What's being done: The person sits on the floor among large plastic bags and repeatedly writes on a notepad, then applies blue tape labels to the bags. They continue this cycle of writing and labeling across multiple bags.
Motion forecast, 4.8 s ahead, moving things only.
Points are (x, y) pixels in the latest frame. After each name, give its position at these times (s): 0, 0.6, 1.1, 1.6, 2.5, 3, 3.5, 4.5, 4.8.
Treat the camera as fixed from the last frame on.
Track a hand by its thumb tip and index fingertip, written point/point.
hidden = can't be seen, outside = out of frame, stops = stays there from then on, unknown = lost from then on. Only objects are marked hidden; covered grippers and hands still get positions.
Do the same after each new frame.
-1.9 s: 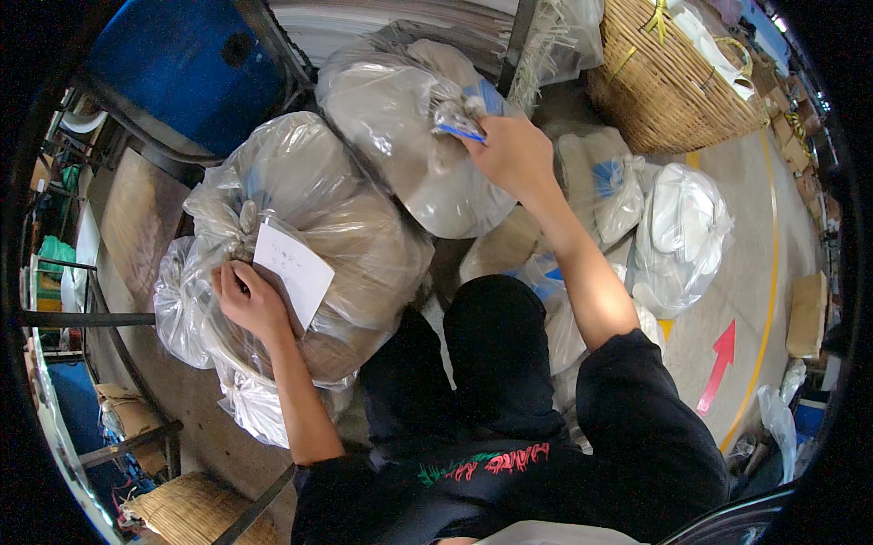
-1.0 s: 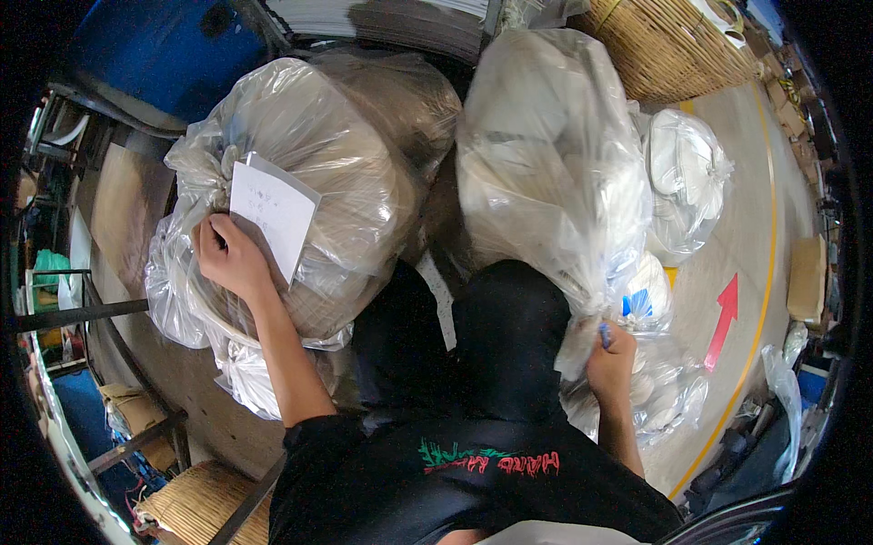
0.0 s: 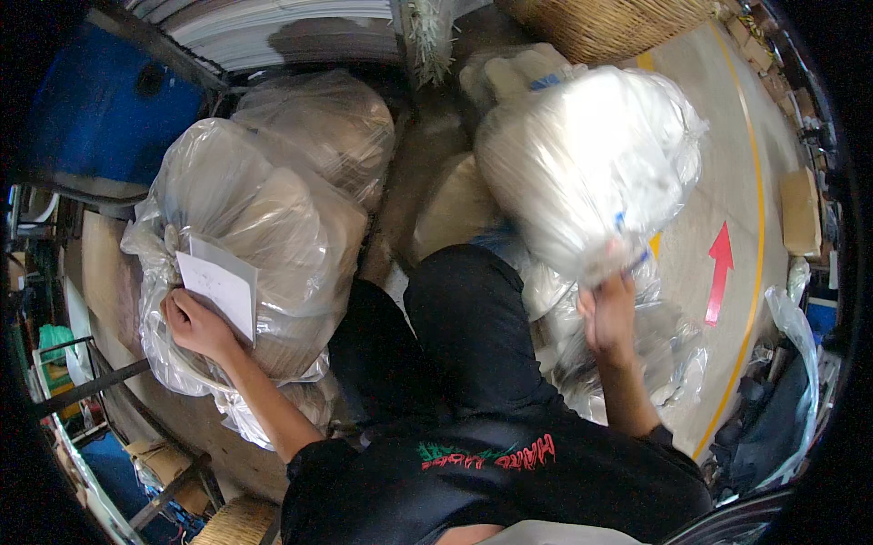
folded white note paper: (221, 289) (328, 317) (516, 182) (493, 188) (496, 208) (494, 210) (485, 201) (495, 203) (495, 199)
blue ballpoint pen: (633, 263) (576, 141) (552, 120) (557, 110) (566, 167) (577, 170) (557, 168) (548, 135) (547, 128)
knotted clear bag of white pieces: (584, 170) (547, 126) (548, 118) (549, 120) (549, 120) (547, 124) (548, 121) (549, 125) (542, 117)
left hand: (174, 291)/(181, 291) (251, 223)/(257, 210) (530, 129)/(486, 98) (490, 123)/(480, 104) (495, 155)/(527, 132) (508, 151)/(534, 133) (494, 146)/(507, 131) (487, 133)/(507, 110) (490, 128)/(511, 104)
right hand: (608, 245)/(596, 249) (574, 147)/(552, 123) (556, 142)/(545, 82) (560, 116)/(551, 94) (586, 159)/(567, 140) (593, 151)/(575, 140) (584, 165)/(556, 141) (579, 124)/(555, 105) (575, 118)/(551, 98)

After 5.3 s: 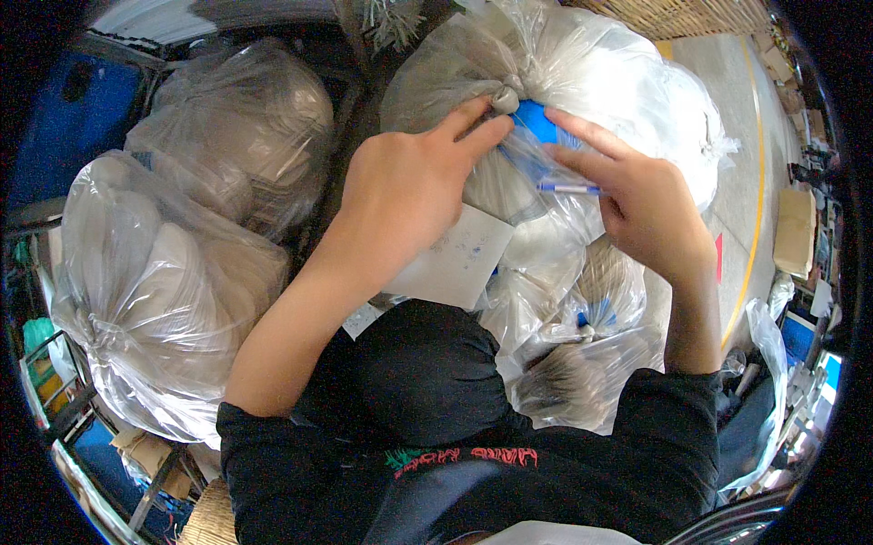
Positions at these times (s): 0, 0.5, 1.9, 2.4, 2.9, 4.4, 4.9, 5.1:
folded white note paper: (453, 259) (444, 271) (436, 382) (423, 398) (419, 394) (353, 442) (345, 428) (347, 426)
blue ballpoint pen: (569, 188) (539, 219) (562, 506) (502, 482) (486, 476) (491, 486) (510, 450) (505, 446)
knotted clear bag of white pieces: (525, 116) (534, 140) (491, 277) stops
left hand: (448, 169)/(487, 127) (439, 186)/(474, 155) (404, 353)/(413, 324) (409, 378)/(415, 343) (406, 375)/(410, 341) (224, 435)/(282, 425) (227, 428)/(281, 425) (229, 420)/(280, 421)
right hand: (617, 188)/(561, 154) (589, 225)/(535, 185) (544, 491)/(536, 446) (480, 466)/(461, 438) (451, 448)/(452, 433) (479, 460)/(452, 445) (513, 425)/(485, 410) (494, 411)/(473, 407)

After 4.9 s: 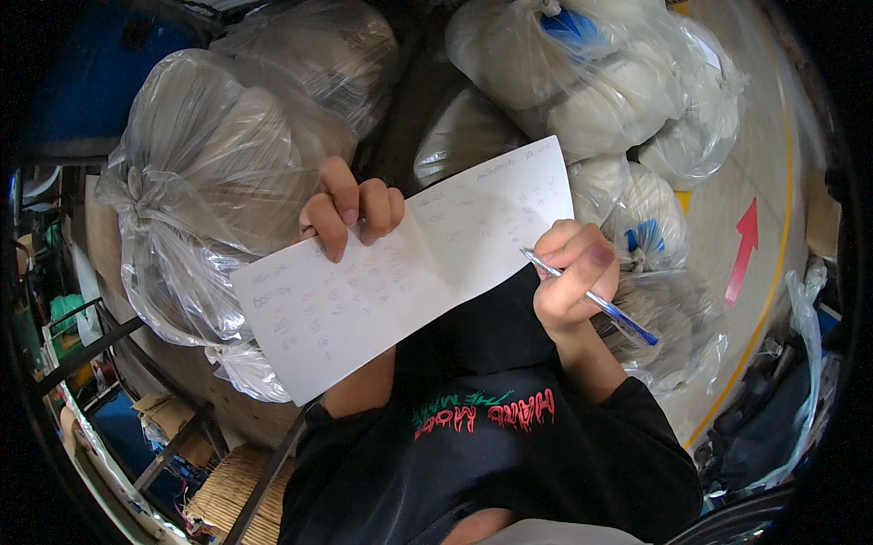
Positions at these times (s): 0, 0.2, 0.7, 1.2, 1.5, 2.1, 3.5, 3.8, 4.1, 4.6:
folded white note paper: (412, 259) (413, 261) (410, 259) (443, 232) (435, 221) (307, 357) (302, 373) (287, 330) (278, 339) (263, 307)
blue ballpoint pen: (591, 297) (584, 296) (581, 294) (676, 194) (621, 89) (179, 200) (331, 243) (313, 210) (318, 185) (314, 153)
knotted clear bag of beige pieces: (222, 191) (222, 191) (222, 191) (222, 191) (222, 191) (206, 203) (256, 192) (266, 197) stops
left hand: (275, 243)/(337, 260) (279, 237)/(335, 259) (279, 231)/(333, 257) (346, 190)/(365, 195) (367, 203)/(375, 204) (254, 339)/(250, 330) (273, 299)/(270, 259) (249, 274)/(233, 218) (248, 258)/(245, 193) (208, 220)/(185, 149)
right hand: (594, 241)/(558, 261) (572, 235)/(544, 260) (565, 228)/(540, 257) (647, 141)/(635, 133) (538, 78)/(519, 83) (182, 183)/(147, 174) (328, 201)/(265, 202) (289, 168)/(260, 142) (313, 126)/(259, 115) (307, 103)/(262, 119)

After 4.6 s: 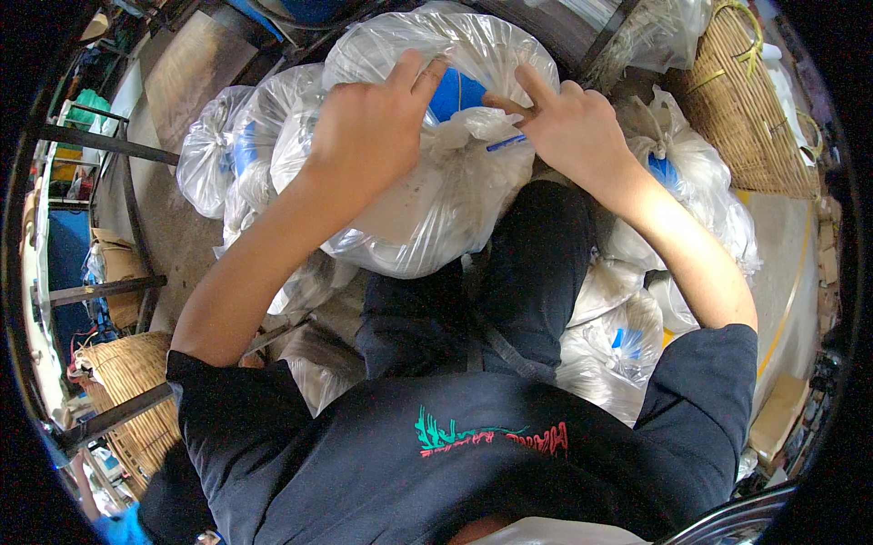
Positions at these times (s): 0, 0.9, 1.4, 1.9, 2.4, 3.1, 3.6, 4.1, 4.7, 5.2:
folded white note paper: (389, 207) (385, 236) (394, 226) (397, 222) (407, 232) (387, 244) (392, 240) (393, 240) (388, 180) (381, 182)
blue ballpoint pen: (506, 142) (513, 182) (490, 204) (493, 192) (520, 209) (505, 206) (497, 202) (493, 198) (515, 178) (518, 179)
knotted clear bag of beige pieces: (430, 140) (436, 138) (437, 137) (436, 138) (440, 139) (442, 137) (445, 134) stops
left hand: (401, 119)/(433, 64) (379, 153)/(420, 95) (388, 140)/(430, 83) (387, 139)/(429, 83) (391, 153)/(451, 91) (375, 174)/(412, 138) (378, 166)/(416, 132) (380, 168)/(407, 134) (405, 94)/(440, 76) (395, 94)/(429, 77)
right hand: (525, 112)/(491, 96) (547, 159)/(493, 128) (501, 164)/(478, 135) (519, 157)/(476, 132) (555, 177)/(501, 150) (544, 178)/(504, 154) (522, 171)/(508, 156) (513, 163)/(498, 147) (537, 145)/(506, 125) (547, 147)/(508, 120)

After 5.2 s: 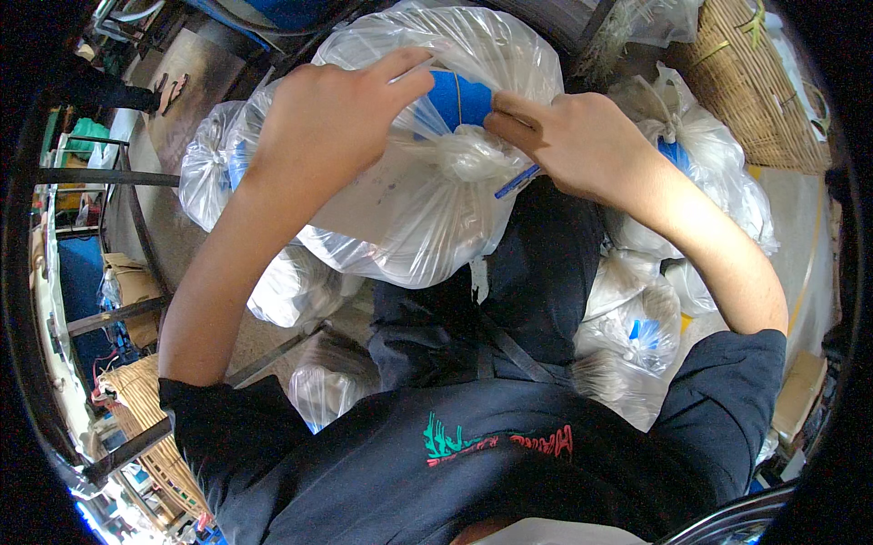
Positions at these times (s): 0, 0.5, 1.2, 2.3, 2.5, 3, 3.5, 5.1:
folded white note paper: (368, 202) (370, 209) (363, 209) (474, 175) (385, 221) (385, 200) (456, 160) (538, 204)
blue ballpoint pen: (517, 181) (515, 184) (516, 173) (612, 163) (629, 169) (617, 166) (578, 157) (563, 281)
knotted clear bag of beige pieces: (430, 144) (430, 143) (428, 144) (378, 176) (378, 176) (378, 176) (378, 176) (440, 152)
left hand: (373, 106)/(406, 83) (365, 120)/(402, 90) (375, 111)/(411, 85) (359, 122)/(397, 116) (322, 127)/(336, 183) (321, 118)/(350, 146) (328, 96)/(369, 108) (488, 165)/(490, 156)
right hand: (545, 143)/(500, 118) (537, 149)/(494, 124) (548, 142)/(496, 111) (547, 152)/(539, 143) (567, 155)/(558, 148) (564, 153)/(554, 145) (527, 145)/(519, 143) (541, 229)/(540, 245)

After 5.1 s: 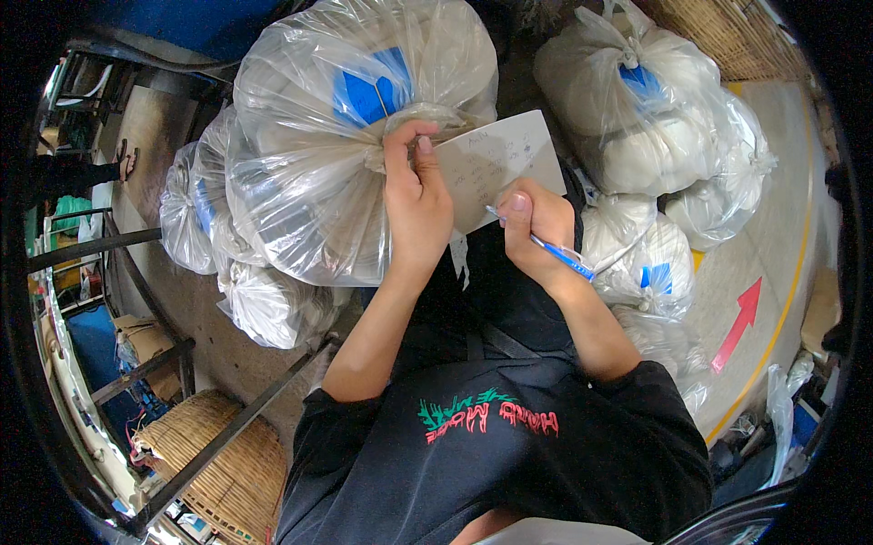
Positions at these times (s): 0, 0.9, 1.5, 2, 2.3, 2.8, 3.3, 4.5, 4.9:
folded white note paper: (494, 166) (490, 172) (490, 168) (479, 205) (427, 227) (425, 230) (314, 265) (394, 171) (394, 163)
blue ballpoint pen: (543, 244) (545, 256) (562, 227) (633, 179) (455, 114) (431, 95) (449, 87) (455, 84) (458, 80)
knotted clear bag of beige pieces: (357, 139) (353, 146) (353, 138) (338, 139) (328, 141) (328, 141) (338, 141) (343, 142) (347, 142)
left hand: (426, 138)/(430, 128) (427, 145)/(431, 132) (424, 139)/(430, 127) (397, 160)/(382, 123) (365, 156)/(344, 94) (343, 154)/(330, 87) (273, 182)/(289, 91) (278, 143)/(272, 118) (283, 143)/(284, 118)
right hand: (504, 192)/(509, 210) (502, 196)/(508, 210) (538, 177)/(522, 207) (604, 127)/(567, 139) (448, 106)/(401, 93) (448, 103)/(397, 77) (442, 114)/(421, 100) (451, 113)/(417, 96) (440, 111)/(424, 93)

